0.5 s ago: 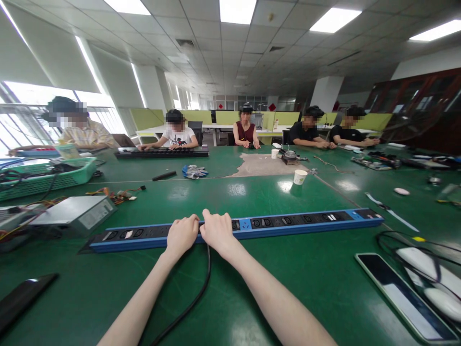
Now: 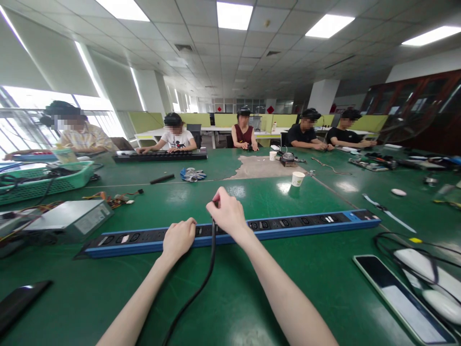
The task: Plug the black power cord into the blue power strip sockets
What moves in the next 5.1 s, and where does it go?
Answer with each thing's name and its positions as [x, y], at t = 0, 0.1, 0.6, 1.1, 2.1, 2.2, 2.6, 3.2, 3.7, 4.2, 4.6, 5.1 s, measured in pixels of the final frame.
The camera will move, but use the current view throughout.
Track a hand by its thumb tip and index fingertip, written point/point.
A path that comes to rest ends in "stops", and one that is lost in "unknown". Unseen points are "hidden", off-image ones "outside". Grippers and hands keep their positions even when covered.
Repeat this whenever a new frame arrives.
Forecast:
black power cord with plug: [215, 206] [227, 202] [246, 223] [244, 230] [286, 217] [282, 221] [282, 224] [283, 221] [317, 206] [309, 211] [301, 212] [299, 214]
left hand: [193, 224]/[195, 226] [193, 224]/[195, 226] [194, 224]/[196, 226] [228, 235]/[234, 222] [236, 239]/[242, 223] [236, 239]/[242, 223] [235, 240]/[242, 223] [254, 240]/[260, 223] [251, 240]/[260, 223] stops
right hand: [213, 205]/[217, 203] [227, 198]/[229, 196] [245, 221]/[246, 220] [242, 224]/[242, 220] [286, 212]/[286, 213] [281, 215]/[282, 216] [277, 218]/[278, 218] [281, 211]/[283, 212] [313, 202]/[313, 203] [308, 214]/[308, 211] [296, 206]/[303, 212] [296, 208]/[302, 213]

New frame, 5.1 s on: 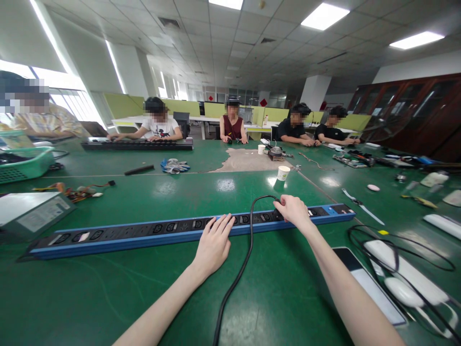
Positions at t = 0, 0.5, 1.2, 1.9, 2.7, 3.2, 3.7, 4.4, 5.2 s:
black power cord with plug: [279, 209] [276, 208] [277, 209] [278, 210] [318, 209] [310, 227] [311, 208] [302, 210] [300, 211]
left hand: [227, 237]/[238, 219] [226, 238]/[237, 219] [227, 237]/[237, 218] [228, 236]/[237, 218] [228, 236]/[238, 218] [227, 236]/[239, 219] [227, 237]/[238, 218] [274, 238]/[282, 218] [273, 237]/[280, 218]
right hand: [276, 202]/[282, 207] [272, 204]/[279, 207] [277, 206]/[276, 210] [275, 199]/[274, 206] [308, 206]/[312, 207] [305, 230]/[312, 228] [310, 210]/[311, 211] [306, 214]/[300, 209] [297, 209]/[299, 206]

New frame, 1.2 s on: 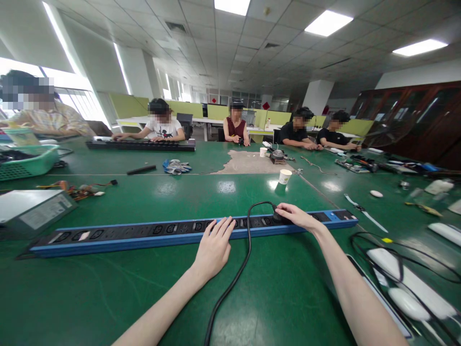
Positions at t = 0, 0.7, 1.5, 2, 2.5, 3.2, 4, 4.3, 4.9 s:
black power cord with plug: [279, 213] [280, 215] [320, 214] [312, 233] [313, 214] [304, 215] [302, 216] [335, 201] [332, 213]
left hand: [228, 241]/[238, 222] [228, 240]/[238, 222] [228, 240]/[239, 222] [228, 240]/[240, 222] [227, 240]/[239, 222] [275, 243]/[284, 222] stops
right hand: [278, 210]/[278, 215] [277, 203]/[276, 210] [310, 212]/[314, 213] [307, 236]/[314, 234] [313, 216]/[313, 217] [308, 220]/[302, 214] [299, 214]/[301, 211] [333, 199]/[332, 198] [328, 213]/[332, 211]

